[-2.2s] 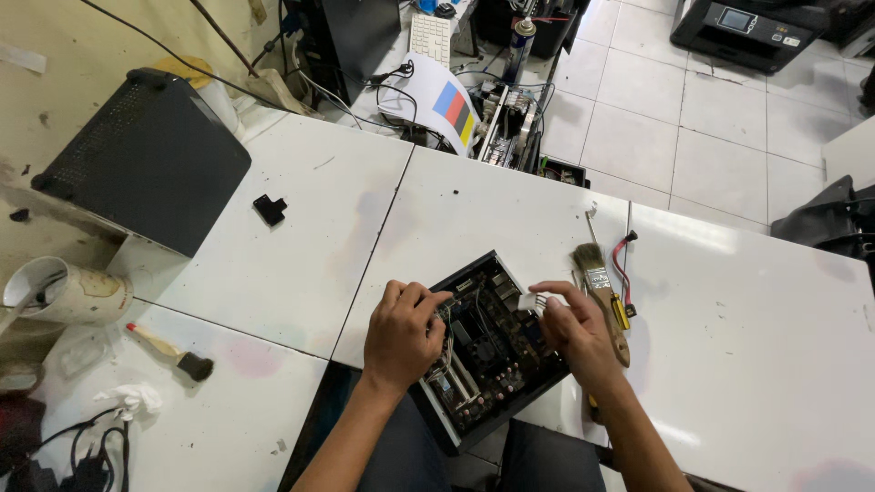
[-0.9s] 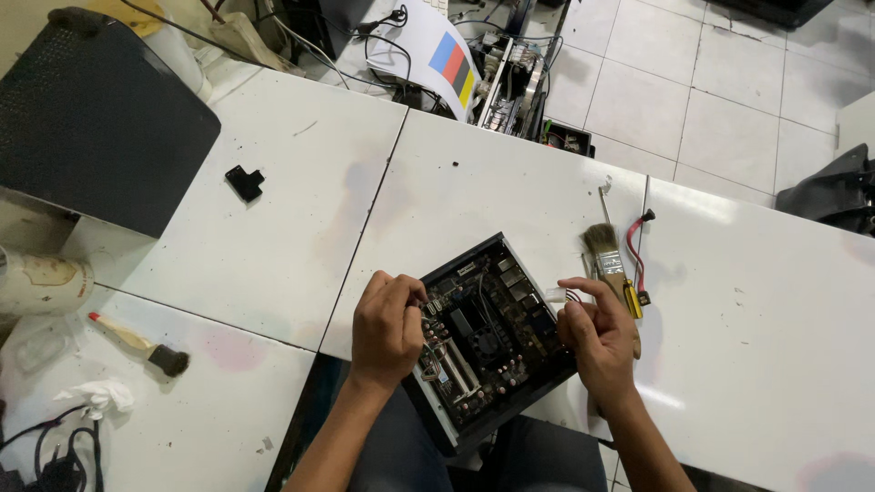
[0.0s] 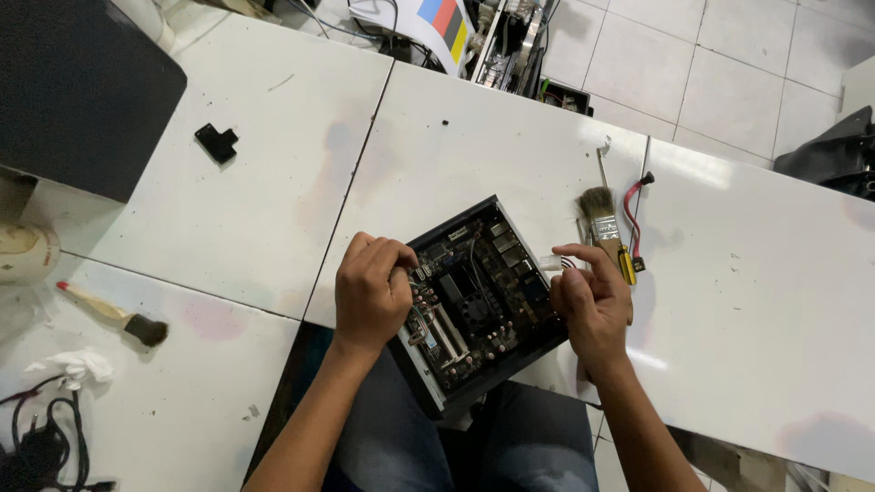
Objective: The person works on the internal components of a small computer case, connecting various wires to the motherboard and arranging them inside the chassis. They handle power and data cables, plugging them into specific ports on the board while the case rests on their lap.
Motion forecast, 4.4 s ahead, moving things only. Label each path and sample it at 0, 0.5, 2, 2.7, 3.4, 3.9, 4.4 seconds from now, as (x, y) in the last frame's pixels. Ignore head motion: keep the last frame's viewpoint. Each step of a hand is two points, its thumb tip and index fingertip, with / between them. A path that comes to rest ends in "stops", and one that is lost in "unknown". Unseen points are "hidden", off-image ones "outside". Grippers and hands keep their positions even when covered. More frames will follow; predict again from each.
power cable with white connector: (566, 264) (559, 264) (548, 297) (557, 294) (525, 303) (414, 301) (424, 328)
left hand: (393, 263)/(414, 271) (390, 261)/(412, 269) (406, 224)/(413, 248) (404, 223)/(413, 248) (393, 225)/(404, 243) (391, 230)/(401, 242) (396, 283)/(380, 268)
right hand: (572, 271)/(556, 251) (557, 269)/(550, 250) (550, 302)/(541, 284) (564, 299)/(550, 281) (535, 298)/(518, 297) (409, 283)/(419, 287) (423, 315)/(434, 318)

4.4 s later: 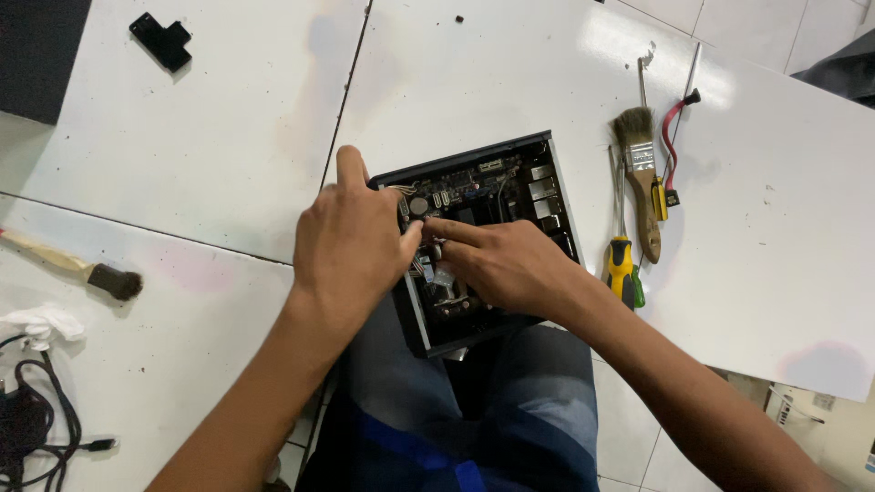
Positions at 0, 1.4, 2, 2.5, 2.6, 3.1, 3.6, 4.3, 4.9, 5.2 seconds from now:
power cable with white connector: (446, 273) (513, 192) (587, 233) (629, 282) (633, 303) (631, 293) (491, 200) (457, 192) (506, 195) (531, 196)
left hand: (413, 223)/(392, 206) (430, 242)/(414, 173) (429, 235)/(415, 171) (433, 238)/(416, 171) (435, 238)/(417, 171) (434, 236)/(418, 171) (430, 240)/(416, 175) (401, 221)/(416, 174) stops
right hand: (446, 259)/(456, 262) (514, 183)/(506, 165) (620, 243)/(621, 195) (708, 293)/(690, 243) (719, 317)/(699, 282) (712, 307)/(704, 271) (498, 210)/(477, 186) (430, 188)/(418, 174) (431, 185)/(417, 174) (428, 188)/(417, 185)

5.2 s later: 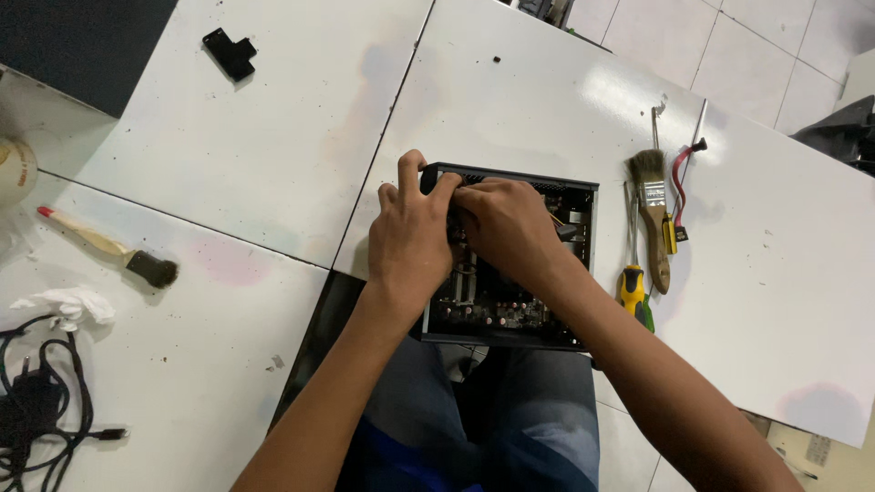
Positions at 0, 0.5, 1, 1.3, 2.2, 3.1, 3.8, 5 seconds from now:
open black mini computer case: (506, 257) (508, 257) (496, 247) (492, 245) (501, 244) stops
power cable with white connector: (554, 223) (553, 225) (537, 215) (537, 215) (542, 193) (532, 196) (522, 212) (526, 206)
left hand: (428, 234)/(451, 189) (430, 235)/(450, 189) (456, 244)/(448, 190) (458, 233)/(446, 195) (454, 220)/(455, 192) (448, 223)/(455, 188) (447, 218)/(463, 182) (498, 265)/(519, 233)
right hand: (460, 207)/(449, 204) (459, 215)/(454, 214) (593, 182)/(583, 164) (600, 222)/(595, 201) (584, 223)/(585, 195) (586, 217)/(575, 197) (581, 204)/(570, 209) (582, 201)/(574, 206)

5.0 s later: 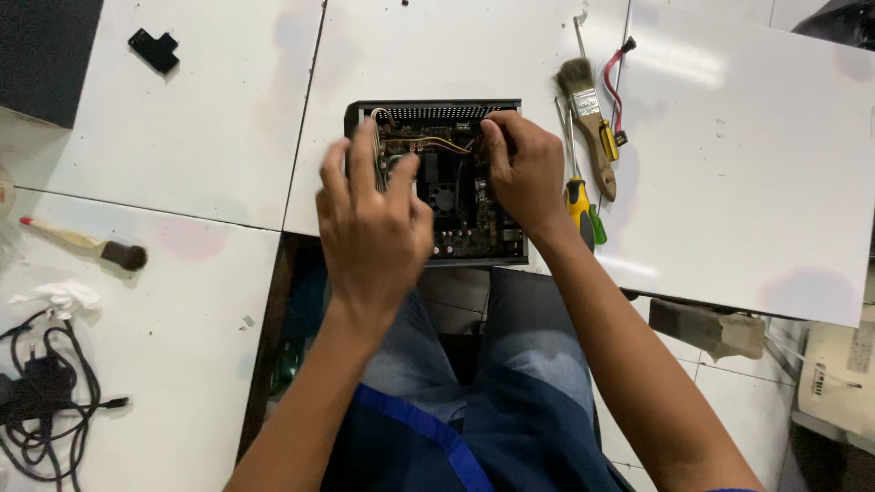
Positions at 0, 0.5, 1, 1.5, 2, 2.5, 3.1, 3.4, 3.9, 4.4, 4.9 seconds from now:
power cable with white connector: (437, 141) (430, 147) (438, 147) (444, 143) (456, 131) (428, 123) (423, 127) (414, 129) (414, 123) (419, 125) (423, 133)
red SATA data cable: (612, 89) (612, 89) (612, 89) (612, 89) (612, 89) (614, 60) (514, 146) (514, 130) (522, 141) (509, 147) (515, 155)
right hand: (485, 122)/(484, 130) (483, 122)/(479, 129) (485, 127)/(482, 130) (481, 122)/(475, 119) (465, 150)/(476, 116) (620, 68)/(619, 70) (536, 149)/(507, 149) (530, 108)/(475, 127) (527, 114)/(477, 136) (500, 124)/(474, 135) (485, 147)/(474, 136)

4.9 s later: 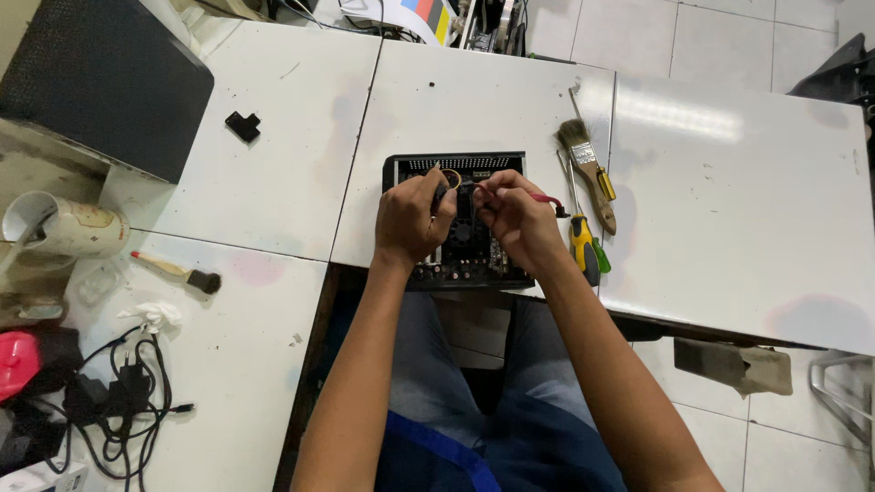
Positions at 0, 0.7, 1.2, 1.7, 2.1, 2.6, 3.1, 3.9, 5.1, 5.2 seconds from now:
red SATA data cable: (525, 197) (524, 195) (521, 197) (522, 196) (524, 197) (476, 204) (492, 203) (522, 200) (484, 180) (482, 178)
left hand: (456, 188)/(443, 198) (455, 192)/(443, 200) (455, 191)/(442, 199) (458, 192)/(442, 204) (459, 191)/(445, 199) (463, 211)/(444, 213) (454, 194)/(440, 212) (438, 204)/(435, 200) (449, 173)/(444, 150) (438, 166)/(441, 150)
right hand: (500, 190)/(491, 182) (494, 189)/(477, 174) (491, 191)/(478, 176) (491, 187)/(479, 176) (488, 187)/(476, 177) (479, 195)/(478, 203) (466, 208)/(466, 204) (526, 161)/(516, 167) (483, 190)/(471, 176) (481, 186)/(468, 175)

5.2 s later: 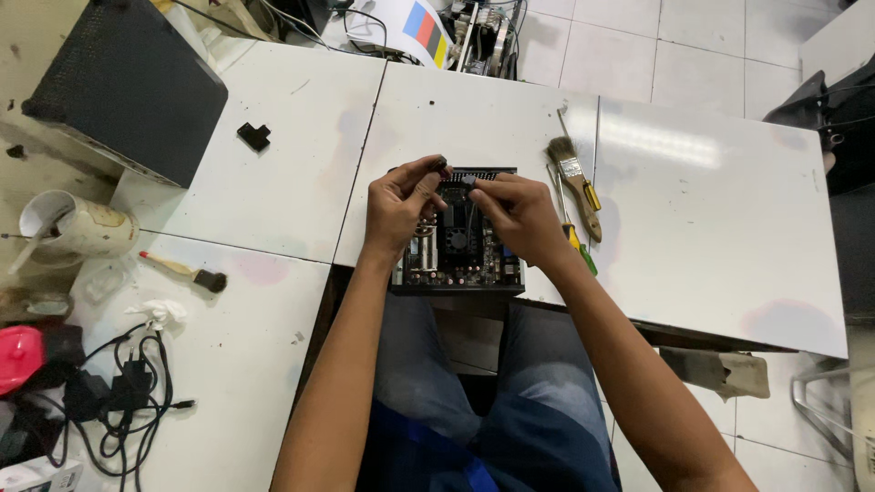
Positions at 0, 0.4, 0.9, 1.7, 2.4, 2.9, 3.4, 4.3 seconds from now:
power cable with white connector: (439, 175) (420, 172) (415, 201) (425, 205) stops
red SATA data cable: (479, 184) (521, 216) (496, 194) (518, 200) (511, 218) (513, 222) stops
left hand: (439, 172)/(441, 158) (410, 160)/(419, 151) (400, 192)/(396, 193) (403, 199)/(405, 199) stops
right hand: (477, 192)/(465, 181) (513, 188)/(506, 208) (486, 198)/(489, 186) (528, 169)/(495, 176) (525, 187)/(491, 190) (525, 193)/(493, 197) (510, 194)/(478, 195) (513, 199)/(486, 211)

